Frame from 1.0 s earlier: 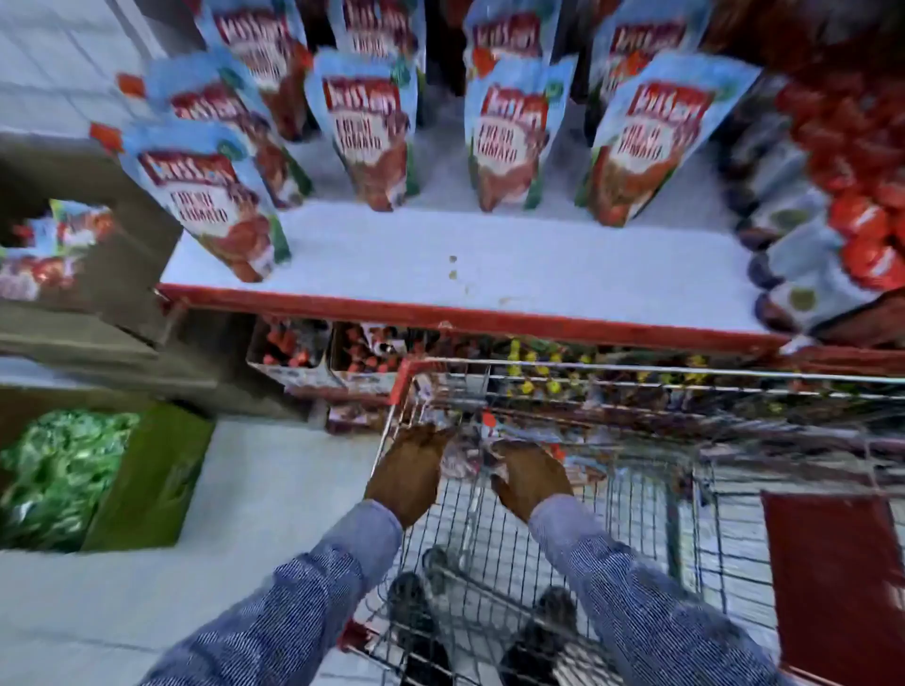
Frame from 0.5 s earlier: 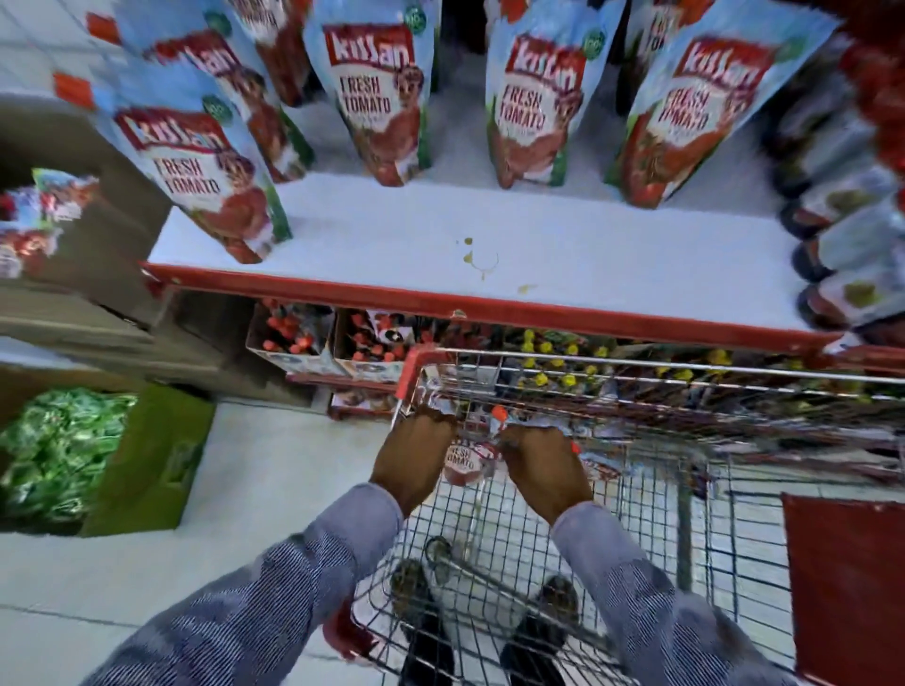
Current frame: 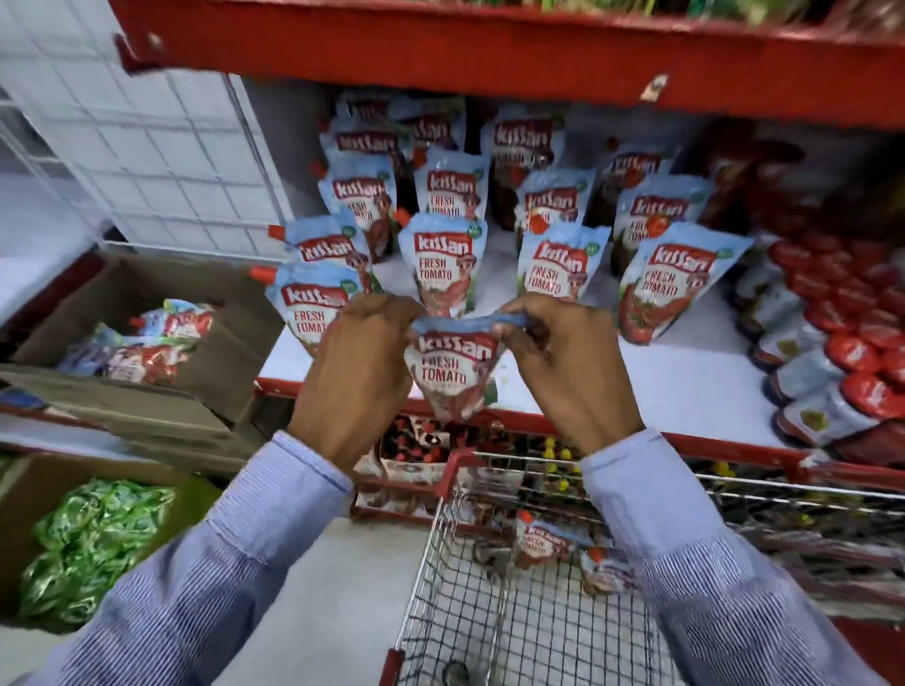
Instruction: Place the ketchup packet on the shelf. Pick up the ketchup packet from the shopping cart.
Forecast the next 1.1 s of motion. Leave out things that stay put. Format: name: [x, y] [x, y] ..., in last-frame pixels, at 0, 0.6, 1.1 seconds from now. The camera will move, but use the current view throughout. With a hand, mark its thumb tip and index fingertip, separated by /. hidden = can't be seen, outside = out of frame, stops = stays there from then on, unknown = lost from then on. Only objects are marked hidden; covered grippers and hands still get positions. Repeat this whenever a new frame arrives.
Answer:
Kissan ketchup pouch: [454, 368] [439, 334] [425, 328]
left hand: [387, 345]/[415, 317] [391, 303]/[400, 275] [515, 514]/[524, 512]
right hand: [503, 325]/[497, 323] [472, 304]/[471, 280] [585, 523]/[579, 518]

